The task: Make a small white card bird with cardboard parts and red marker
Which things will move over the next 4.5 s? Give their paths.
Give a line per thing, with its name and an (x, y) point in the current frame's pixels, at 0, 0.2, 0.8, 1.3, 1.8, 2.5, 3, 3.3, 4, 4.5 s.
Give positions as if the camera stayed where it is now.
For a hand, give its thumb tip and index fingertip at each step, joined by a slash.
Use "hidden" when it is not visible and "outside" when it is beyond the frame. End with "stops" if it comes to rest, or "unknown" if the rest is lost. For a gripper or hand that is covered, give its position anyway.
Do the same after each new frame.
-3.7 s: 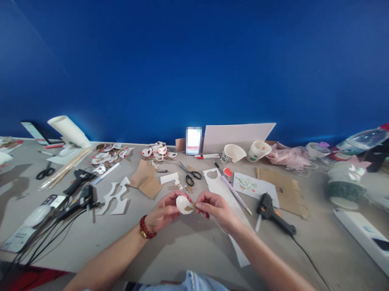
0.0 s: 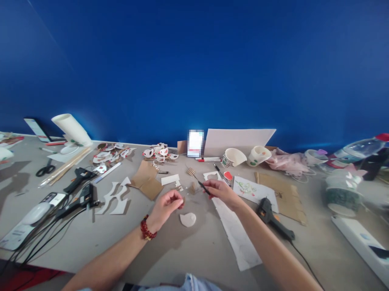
white card bird body: (188, 219) (188, 219) (188, 219) (190, 217) (191, 208) (190, 206) (190, 209) (188, 209) (188, 211) (185, 214)
black-handled scissors: (202, 185) (201, 192) (205, 193) (207, 192) (207, 192) (207, 192) (207, 192) (207, 192) (207, 192) (202, 196)
left hand: (183, 201)/(181, 204) (187, 217)/(186, 219) (185, 222)/(185, 223) (186, 216)/(184, 218) (185, 210)/(187, 205) (186, 210)/(184, 212) (189, 212)/(184, 214) (187, 212)/(183, 213) (185, 213)/(182, 212) (181, 202)/(179, 204)
right hand: (205, 187)/(202, 187) (205, 197)/(204, 197) (207, 204)/(206, 199) (195, 223)/(191, 213) (190, 205)/(189, 199) (191, 201)/(189, 196) (194, 206)/(189, 199) (193, 208)/(189, 200) (191, 211)/(189, 203) (203, 201)/(201, 198)

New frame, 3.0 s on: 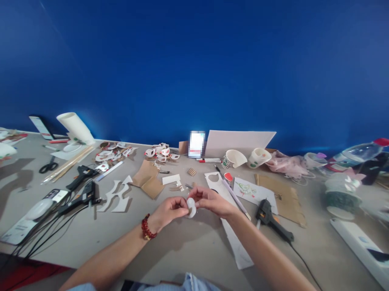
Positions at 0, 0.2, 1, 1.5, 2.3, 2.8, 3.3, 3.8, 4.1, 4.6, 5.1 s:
white card bird body: (191, 208) (190, 208) (189, 210) (186, 214) stops
small brown cardboard piece: hidden hidden hidden (183, 199) (187, 182) (196, 179) stops
black-handled scissors: (210, 192) (210, 192) (210, 192) (203, 196) (208, 187) (203, 195) stops
left hand: (191, 211)/(185, 213) (188, 211)/(184, 212) (186, 212)/(182, 212) (182, 201)/(180, 203) (186, 179)/(184, 183) (196, 175)/(193, 181) stops
right hand: (196, 206)/(191, 199) (194, 207)/(190, 199) (192, 210)/(190, 202) (203, 201)/(201, 198) (211, 194)/(210, 193) (204, 200)/(202, 203) (202, 201)/(202, 205) (201, 201)/(204, 206) stops

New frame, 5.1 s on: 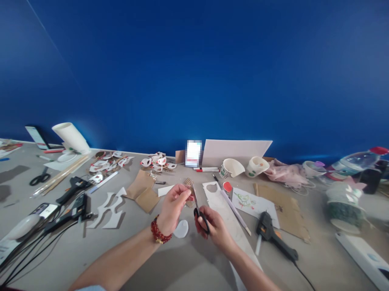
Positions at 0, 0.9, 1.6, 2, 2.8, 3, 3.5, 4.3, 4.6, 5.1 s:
small brown cardboard piece: (191, 192) (190, 193) (187, 203) (190, 207) (197, 216) (197, 217) (197, 218) (191, 211) (189, 209) (186, 206)
black-handled scissors: (198, 211) (202, 205) (197, 213) (197, 218) stops
black hot glue gun with orange trigger: (270, 232) (270, 232) (270, 232) (270, 232) (270, 232) (270, 232) (270, 232) (269, 232) (270, 233) (243, 225)
left hand: (191, 190)/(188, 196) (189, 190)/(188, 194) (187, 202)/(185, 205) (186, 215)/(190, 216) (196, 214)/(194, 217) (197, 217)/(194, 219) (195, 220)/(193, 222) (190, 211)/(187, 215) (188, 209)/(185, 212) (185, 205)/(183, 208)
right hand: (198, 216)/(201, 223) (199, 209)/(206, 217) (202, 220)/(205, 216) (202, 225)/(204, 219) (203, 220)/(205, 225) (203, 222)/(205, 227) (203, 224)/(204, 228) (279, 240)/(275, 227) (278, 245)/(274, 235) unknown

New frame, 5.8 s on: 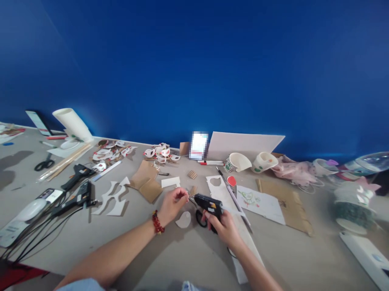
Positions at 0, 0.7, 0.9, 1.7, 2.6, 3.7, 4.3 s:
black hot glue gun with orange trigger: (210, 206) (209, 207) (209, 207) (210, 206) (208, 209) (208, 209) (263, 202)
right hand: (206, 212)/(204, 222) (207, 214)/(207, 227) (207, 214)/(208, 227) (208, 213)/(211, 227) (207, 215)/(209, 225) (207, 216)/(209, 225) (254, 207)/(254, 209)

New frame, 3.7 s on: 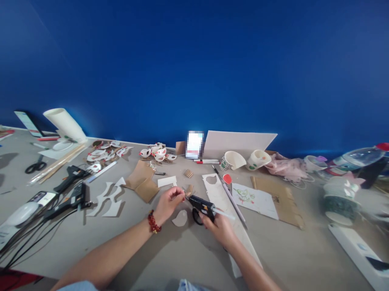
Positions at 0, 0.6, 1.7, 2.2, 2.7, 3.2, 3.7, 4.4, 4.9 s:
small brown cardboard piece: (185, 197) (185, 195) (194, 212) (188, 216) (189, 217) (184, 218) (184, 218) (184, 220) hidden
black hot glue gun with orange trigger: (204, 207) (256, 197) (271, 224) stops
left hand: (184, 194)/(184, 198) (185, 194)/(182, 198) (186, 209)/(182, 215) (184, 212)/(182, 218) (185, 214)/(182, 219) (181, 220)/(185, 214) (181, 219)/(184, 216) (178, 221)/(180, 220) (179, 221)/(181, 220)
right hand: (203, 213)/(205, 223) (248, 203)/(248, 205) (203, 218)/(199, 219) (197, 218)/(193, 219) (196, 219)/(194, 223) (189, 219)/(192, 220) (189, 219)/(191, 220) (190, 220)/(188, 223) (189, 222)/(185, 224)

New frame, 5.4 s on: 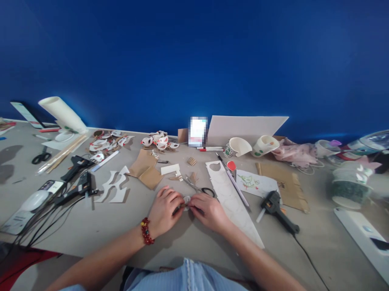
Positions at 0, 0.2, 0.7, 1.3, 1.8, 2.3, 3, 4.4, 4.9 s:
left hand: (183, 206)/(185, 205) (183, 206)/(186, 205) (183, 206)/(186, 205) (179, 207)/(184, 201) (176, 214)/(186, 207) (178, 216)/(187, 207) (176, 216)/(184, 208) (185, 208)/(186, 202) (186, 210)/(190, 198)
right hand: (194, 207)/(189, 208) (193, 208)/(189, 210) (193, 209)/(189, 211) (193, 208)/(188, 211) (193, 209)/(188, 210) (194, 208)/(189, 210) (193, 209)/(188, 210) (198, 203)/(192, 199) (199, 202)/(194, 194)

